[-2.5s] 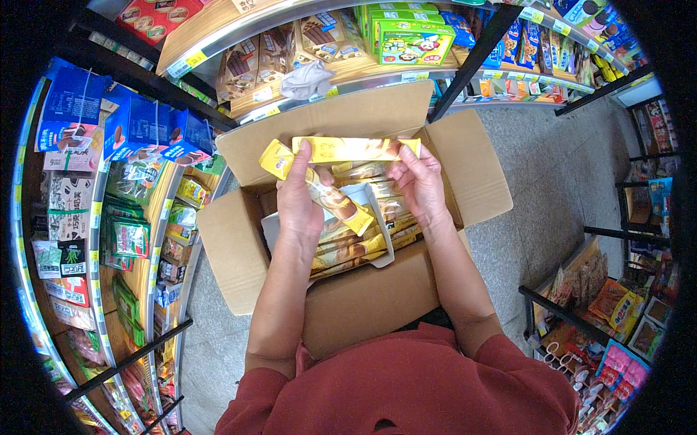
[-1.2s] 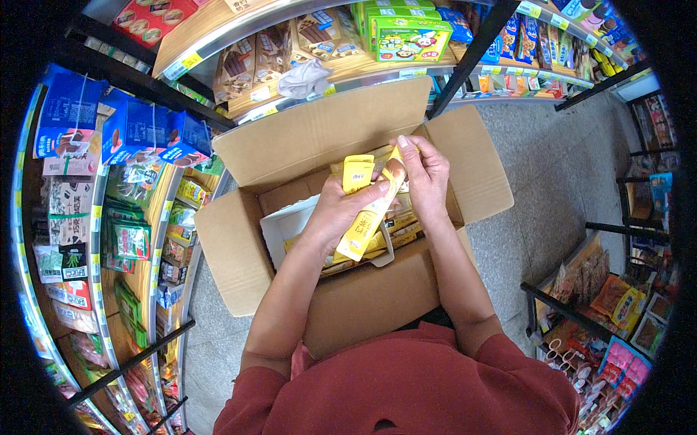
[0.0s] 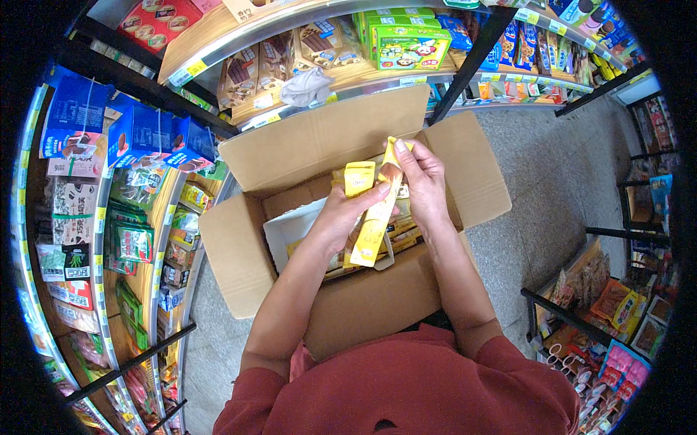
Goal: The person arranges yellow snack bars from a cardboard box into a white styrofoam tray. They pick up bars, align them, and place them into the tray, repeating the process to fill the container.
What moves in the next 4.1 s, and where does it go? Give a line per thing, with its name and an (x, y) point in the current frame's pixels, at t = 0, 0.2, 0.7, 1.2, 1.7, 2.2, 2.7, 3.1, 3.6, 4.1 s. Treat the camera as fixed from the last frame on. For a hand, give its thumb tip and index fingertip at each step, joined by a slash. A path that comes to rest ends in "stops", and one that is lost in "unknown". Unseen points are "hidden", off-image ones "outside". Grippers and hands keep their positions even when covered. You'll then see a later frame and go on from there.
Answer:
small bunch of yellow snack bars: (370, 207) (369, 212) (369, 218) (325, 195) (326, 193) (337, 206) (324, 237) (322, 224) (325, 219) (351, 205)
left hand: (387, 187)/(389, 184) (382, 183)/(388, 179) (371, 175)/(379, 175) (286, 152)/(317, 169) (279, 152)/(309, 158) (426, 253)/(412, 247) (439, 263)/(415, 262) (440, 252)/(414, 255) (442, 256)/(421, 254) (422, 244)/(425, 224)
right hand: (399, 145)/(387, 148) (399, 148)/(380, 153) (380, 159)/(361, 151) (340, 200)/(343, 169) (341, 207)/(340, 195) (369, 218)/(360, 206) (344, 239)/(335, 219) (341, 223)/(346, 221) (350, 227)/(345, 217) (377, 174)/(373, 168)

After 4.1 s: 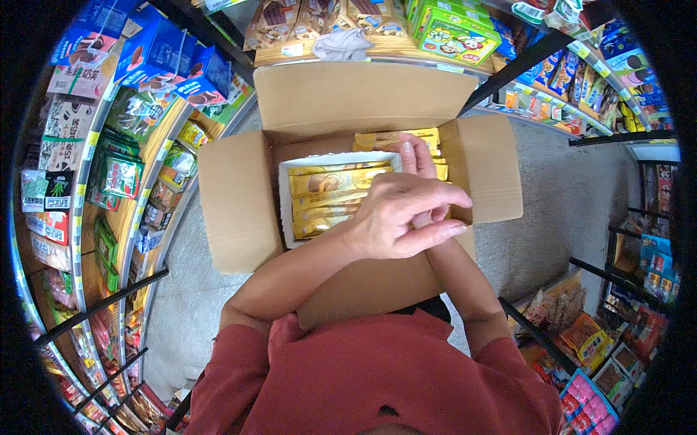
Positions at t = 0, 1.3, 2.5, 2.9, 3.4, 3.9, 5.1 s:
left hand: (450, 228)/(460, 207) outside (327, 84)/(339, 160) (384, 87)/(369, 113) (364, 93)/(355, 112) (370, 95)/(365, 111) (385, 100)/(381, 117)
right hand: (406, 146)/(401, 141) (396, 144)/(388, 152) (391, 146)/(386, 153) (396, 146)/(389, 152) (399, 161)/(414, 140) (396, 149)/(415, 132) (406, 189)/(424, 167)

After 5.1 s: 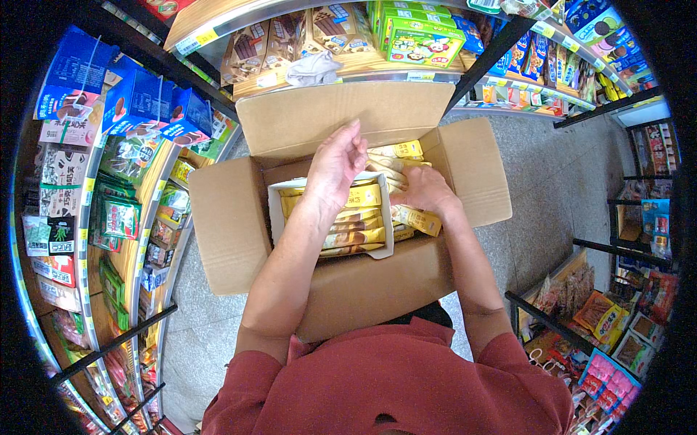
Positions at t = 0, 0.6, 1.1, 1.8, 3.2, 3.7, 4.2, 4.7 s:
large bunch of yellow snack bars: (403, 185) (406, 180) (416, 162) (402, 141) (389, 147) (382, 148) (381, 170) (374, 176)
red plastic stool: hidden hidden hidden hidden hidden hidden (452, 305) (427, 288)
left hand: (354, 121)/(353, 138) (357, 124)/(356, 141) (361, 124)/(359, 140) (381, 134)/(382, 150) (389, 140)/(389, 140) (382, 134)/(386, 131) (371, 135)/(381, 135) (362, 136)/(375, 142)
right hand: (392, 202)/(407, 177) (401, 190)/(419, 172) (412, 179)/(435, 163) (397, 156)/(414, 148) (402, 153)/(396, 149) (410, 153)/(394, 158) (428, 168)/(423, 164) (442, 277)/(437, 282)

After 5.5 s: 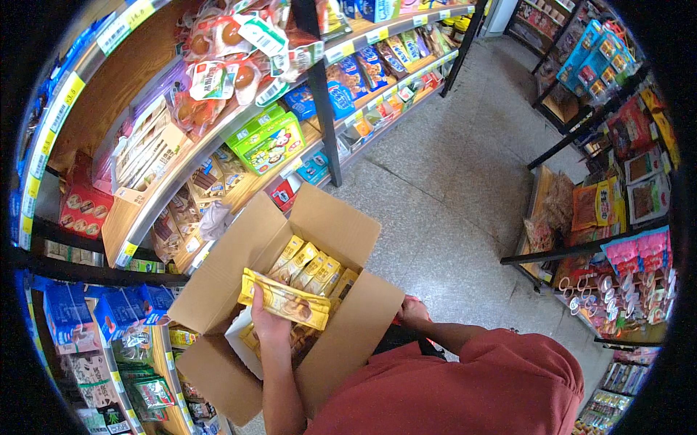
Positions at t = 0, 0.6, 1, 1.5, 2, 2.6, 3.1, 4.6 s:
large bunch of yellow snack bars: (286, 300) (263, 320) (268, 305) (277, 306) (256, 302) (263, 292) (264, 287) (276, 282)
left hand: (254, 285)/(269, 278) (230, 313)/(241, 302) (237, 295)/(248, 285) (251, 291)/(265, 280) (224, 287)/(236, 272) (243, 282)/(247, 271) (242, 280)/(246, 270) (248, 277)/(251, 265)
right hand: (396, 303)/(399, 300) (404, 302)/(407, 300) (393, 303)/(394, 296) (375, 240)/(377, 240) (225, 264)/(227, 253) (271, 280)/(269, 280) (275, 278)/(272, 272) (283, 272)/(280, 265)

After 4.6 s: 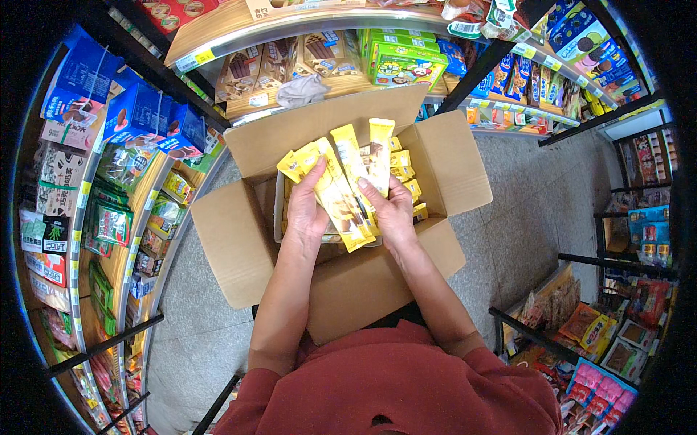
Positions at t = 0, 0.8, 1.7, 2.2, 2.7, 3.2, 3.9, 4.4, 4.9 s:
left hand: (322, 161)/(328, 153) (331, 165)/(334, 154) (335, 167)/(339, 158) (337, 169)/(336, 161) (336, 170)/(332, 159) (338, 170)/(334, 161) (341, 172)/(336, 161) (340, 169)/(337, 158) (323, 165)/(338, 154)
right hand: (362, 181)/(362, 172) (376, 172)/(376, 171) (399, 164)/(363, 176) (388, 169)/(362, 180) (350, 201)/(354, 182) (354, 197)/(354, 181) (362, 192)/(357, 178) (367, 190)/(361, 177) (368, 187)/(363, 174)

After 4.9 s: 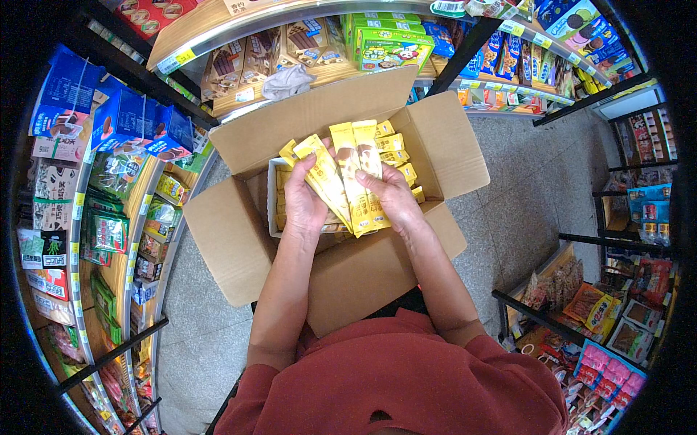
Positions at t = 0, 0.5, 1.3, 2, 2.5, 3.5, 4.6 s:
large bunch of yellow snack bars: (344, 181) (345, 181) (348, 182) (344, 185) (347, 182) (356, 169) (360, 170)
left hand: (311, 154)/(326, 142) (304, 150)/(326, 142) (315, 152)/(324, 142) (316, 152)/(326, 145) (336, 159)/(335, 151) (335, 157)/(336, 149) (349, 167)/(343, 153)
right hand: (358, 173)/(352, 161) (358, 174)/(354, 160) (367, 168)/(359, 161) (395, 171)/(371, 167) (356, 173)/(349, 165) (393, 141)/(391, 123) (395, 141)/(400, 126)

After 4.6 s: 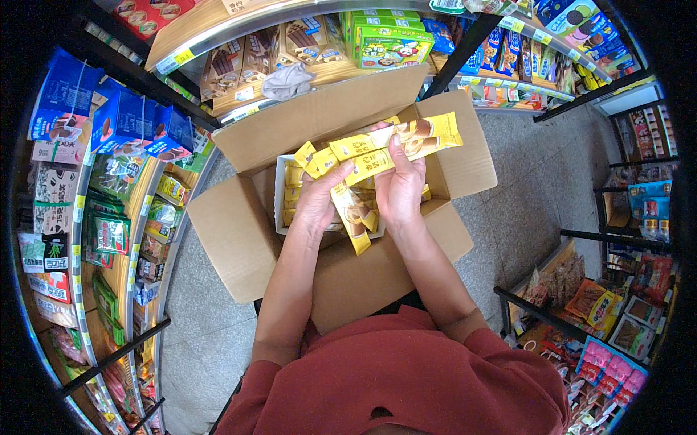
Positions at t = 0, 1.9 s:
large bunch of yellow snack bars: (362, 169) (370, 201)
right hand: (396, 139)/(401, 123) (499, 196)/(407, 179)

